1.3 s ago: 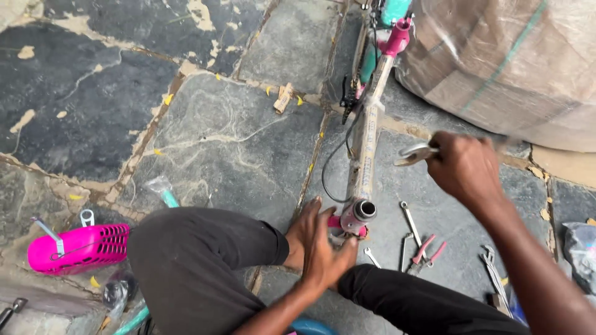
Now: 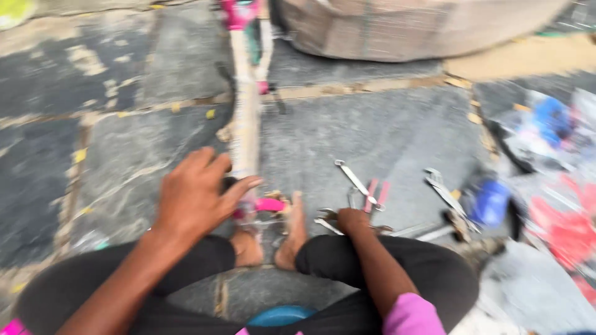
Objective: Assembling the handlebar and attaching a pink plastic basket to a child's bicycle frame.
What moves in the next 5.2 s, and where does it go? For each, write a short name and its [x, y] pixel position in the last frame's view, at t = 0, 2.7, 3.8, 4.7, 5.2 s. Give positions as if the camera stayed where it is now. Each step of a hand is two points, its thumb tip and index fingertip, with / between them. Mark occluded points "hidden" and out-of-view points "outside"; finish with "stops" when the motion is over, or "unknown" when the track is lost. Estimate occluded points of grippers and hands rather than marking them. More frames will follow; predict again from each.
large open-ended wrench: [359, 224] [315, 209] stops
silver water pump pliers: [449, 198] [309, 241] [263, 239] [258, 226] [257, 226]
left hand: [256, 188]/[233, 175] [242, 183]/[220, 172] [248, 177]/[212, 168] [257, 211]/[242, 205] [257, 205]/[240, 200]
right hand: [343, 218]/[344, 219] [331, 266]/[314, 267] [273, 273]/[263, 253] [259, 240]/[250, 262] [261, 229]/[246, 260]

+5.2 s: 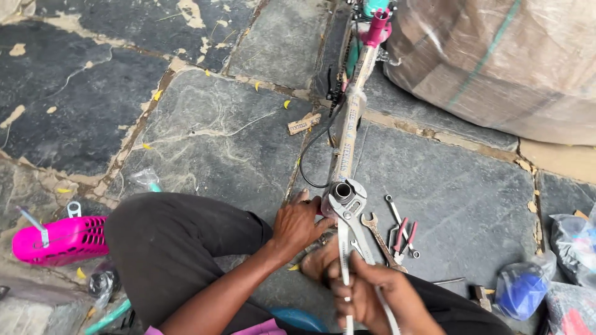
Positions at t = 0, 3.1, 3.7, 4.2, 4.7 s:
pink plastic basket with metal bracket: [61, 240] [61, 240] outside outside [240, 320]
silver water pump pliers: [354, 244] hidden hidden hidden [402, 233]
teal mudguard in plastic wrap: [110, 316] [110, 316] [91, 224] [99, 306] [99, 306]
left hand: [334, 217]/[317, 204] [10, 193]/[2, 187] [55, 246]/[55, 251] outside [190, 201]/[192, 206]

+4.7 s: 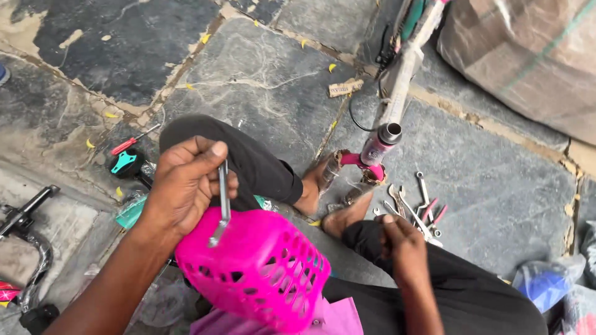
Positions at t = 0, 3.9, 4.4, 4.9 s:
pink plastic basket with metal bracket: [253, 268] hidden hidden [389, 291]
black brake caliper with cable: hidden [205, 175] [218, 184] hidden
left hand: [219, 149]/[220, 155] [230, 252]/[177, 238] [213, 204]/[195, 196] [191, 196]/[195, 182]

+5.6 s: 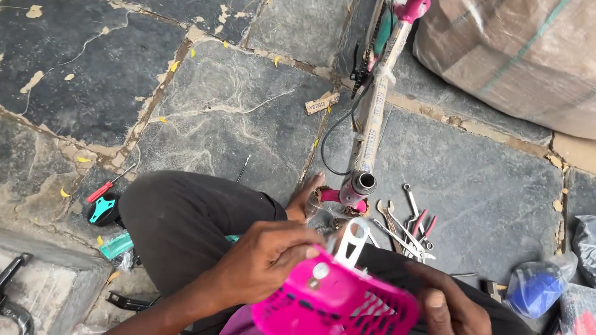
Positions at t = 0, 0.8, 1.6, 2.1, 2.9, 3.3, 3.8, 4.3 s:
pink plastic basket with metal bracket: [335, 300] [358, 264] [340, 258] stops
left hand: [313, 252]/[320, 246] [328, 213]/[334, 206] [316, 212]/[320, 205] stops
right hand: [427, 287]/[423, 268] [426, 244]/[417, 236] [359, 190]/[349, 175] [355, 198]/[358, 182] [341, 198]/[347, 185] [338, 200]/[342, 187] [335, 197]/[364, 192] [346, 203]/[339, 185]

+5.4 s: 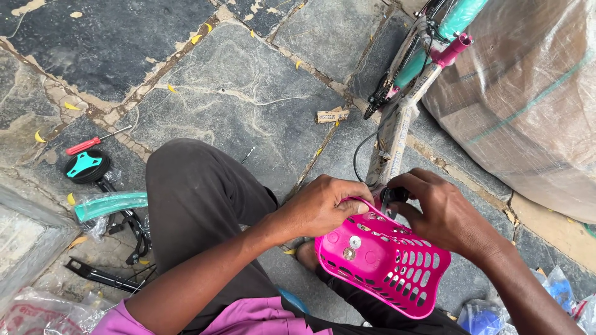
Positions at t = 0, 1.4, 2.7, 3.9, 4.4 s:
pink plastic basket with metal bracket: [382, 260] [377, 262] [384, 255] [378, 253] [358, 254]
black headset lock nut: [396, 195] [391, 199] [409, 199] [402, 192] [400, 184]
left hand: [367, 208]/[370, 205] [364, 209]/[370, 204] [368, 207]/[373, 205] [366, 204]/[370, 202] [345, 202]/[351, 199]
right hand: [389, 208]/[388, 190] [401, 193]/[407, 175] [393, 204]/[397, 194] [401, 204]/[400, 191] [380, 263]/[392, 248]

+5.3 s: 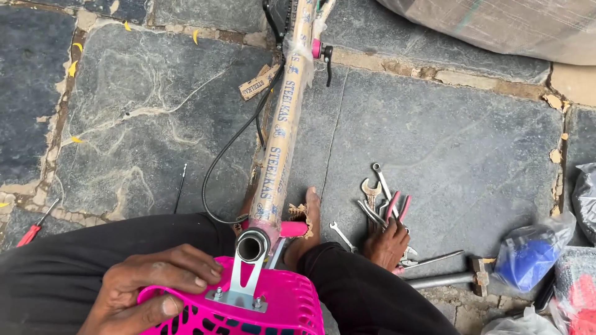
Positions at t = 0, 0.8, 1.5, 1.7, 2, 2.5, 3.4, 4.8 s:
pink plastic basket with metal bracket: [237, 307] [245, 319] [263, 304] [262, 298] [263, 303] [269, 306] [277, 316] [277, 316]
large open-ended wrench: [372, 205] [372, 217] [499, 223] [397, 217] [380, 214] [378, 230] [416, 211] [380, 190]
silver water pump pliers: [380, 221] [385, 242] stops
left hand: [174, 306]/[197, 289] [151, 294]/[206, 264] [184, 251]/[214, 256] [174, 263]/[207, 263] [177, 248]/[210, 259] [227, 204]/[271, 231] [274, 245]/[268, 216] [275, 253]/[273, 225]
right hand: [371, 230]/[383, 222] [359, 237]/[369, 231] [455, 254]/[452, 261] [337, 270]/[339, 262] [305, 274]/[314, 262] [311, 290]/[316, 274] [376, 230]/[368, 243] [298, 237]/[327, 234]

